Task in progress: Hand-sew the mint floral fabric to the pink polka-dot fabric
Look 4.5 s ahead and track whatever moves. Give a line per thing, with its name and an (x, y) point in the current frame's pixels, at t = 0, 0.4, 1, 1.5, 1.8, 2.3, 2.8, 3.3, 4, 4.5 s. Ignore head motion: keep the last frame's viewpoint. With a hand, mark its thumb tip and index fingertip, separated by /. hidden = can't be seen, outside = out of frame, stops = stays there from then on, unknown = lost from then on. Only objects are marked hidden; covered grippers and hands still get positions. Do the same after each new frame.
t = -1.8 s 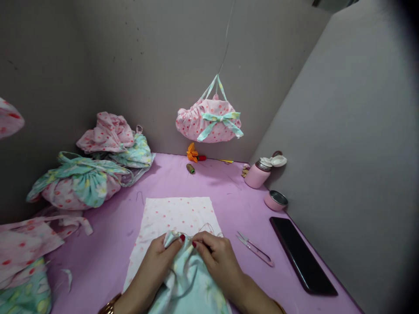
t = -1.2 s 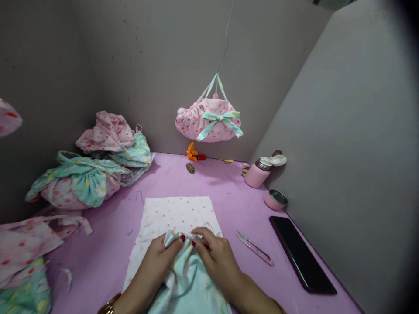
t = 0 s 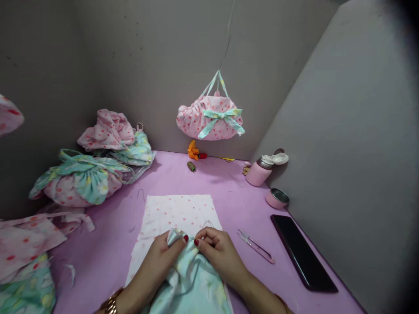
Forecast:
sewing needle with thread: (193, 238) (194, 240) (193, 240) (186, 240) (231, 214) (308, 213) (214, 224) (203, 232) (193, 237) (193, 240)
left hand: (188, 236)/(180, 247) (191, 238)/(187, 249) (196, 241)/(191, 250) (194, 242)/(190, 249) (191, 239)/(188, 250) (188, 238)/(191, 244) (192, 237)/(193, 245) (190, 235)/(185, 248) (191, 235)/(189, 245) (191, 238)/(191, 248)
right hand: (194, 241)/(195, 248) (194, 242)/(196, 247) (195, 242)/(196, 248) (196, 245)/(189, 243) (234, 209)/(235, 212) (316, 217)/(336, 223) (221, 223)/(217, 223) (206, 231)/(203, 237) (201, 245)/(188, 243) (196, 247)/(190, 242)

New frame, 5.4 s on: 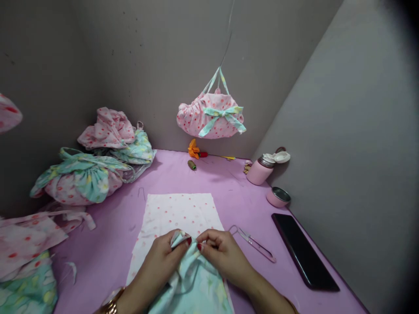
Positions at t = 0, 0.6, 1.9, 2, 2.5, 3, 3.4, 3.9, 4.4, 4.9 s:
sewing needle with thread: (194, 240) (196, 242) (242, 210) (262, 205) (278, 205) (199, 237) (195, 236) stops
left hand: (190, 240)/(190, 250) (196, 242)/(190, 252) (192, 236)/(189, 249) (191, 235)/(190, 248) (190, 232)/(188, 245) (190, 232)/(181, 244) (192, 234)/(185, 245) stops
right hand: (198, 245)/(195, 249) (198, 247)/(195, 251) (243, 206)/(244, 209) (261, 201)/(265, 207) (290, 207)/(294, 207) (201, 241)/(199, 247) (203, 240)/(196, 246) stops

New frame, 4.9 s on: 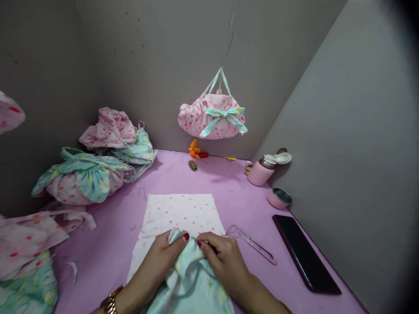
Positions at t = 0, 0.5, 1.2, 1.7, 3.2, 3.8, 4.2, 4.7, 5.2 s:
sewing needle with thread: (195, 239) (195, 239) (195, 239) (195, 241) (197, 244) (196, 244) (199, 236) (258, 208) (288, 211)
left hand: (191, 235)/(187, 246) (191, 235)/(187, 247) (192, 239)/(195, 246) (189, 242)/(189, 248) (198, 242)/(187, 251) (197, 242)/(191, 251) (199, 243)/(193, 250) (190, 236)/(189, 247) (190, 236)/(187, 249)
right hand: (203, 243)/(194, 246) (203, 243)/(194, 246) (198, 246)/(192, 239) (197, 245)/(196, 252) (197, 246)/(197, 251) (201, 248)/(194, 253) (201, 242)/(196, 237) (258, 205)/(260, 209) (295, 212)/(307, 213)

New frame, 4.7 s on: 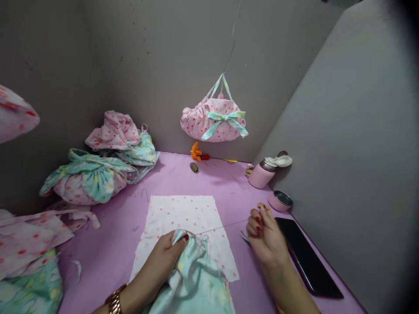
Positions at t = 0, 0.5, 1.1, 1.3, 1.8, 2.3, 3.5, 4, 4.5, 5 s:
mint floral fabric: (194, 279) (193, 278) (193, 279) (193, 280) (194, 279) (193, 281) (188, 286) (190, 287) (191, 288) (194, 287)
sewing needle with thread: (259, 209) (288, 213) (205, 234) (199, 238) (195, 239) (196, 241) (195, 241) (196, 241) (210, 234) (246, 212)
left hand: (191, 236)/(190, 247) (192, 236)/(189, 249) (192, 234)/(186, 246) (193, 235)/(186, 247) (193, 235)/(187, 248) (191, 239)/(188, 249) (194, 241)/(187, 249) (198, 242)/(194, 252) (198, 243)/(188, 253) (198, 241)/(192, 256)
right hand: (259, 206)/(261, 211) (295, 214)/(307, 215) (208, 232)/(206, 239) (205, 240)/(200, 249) (202, 245)/(193, 247) (201, 245)/(192, 245) (198, 244)/(196, 247) (200, 244)/(195, 242) (218, 227)/(217, 231) (250, 206)/(253, 207)

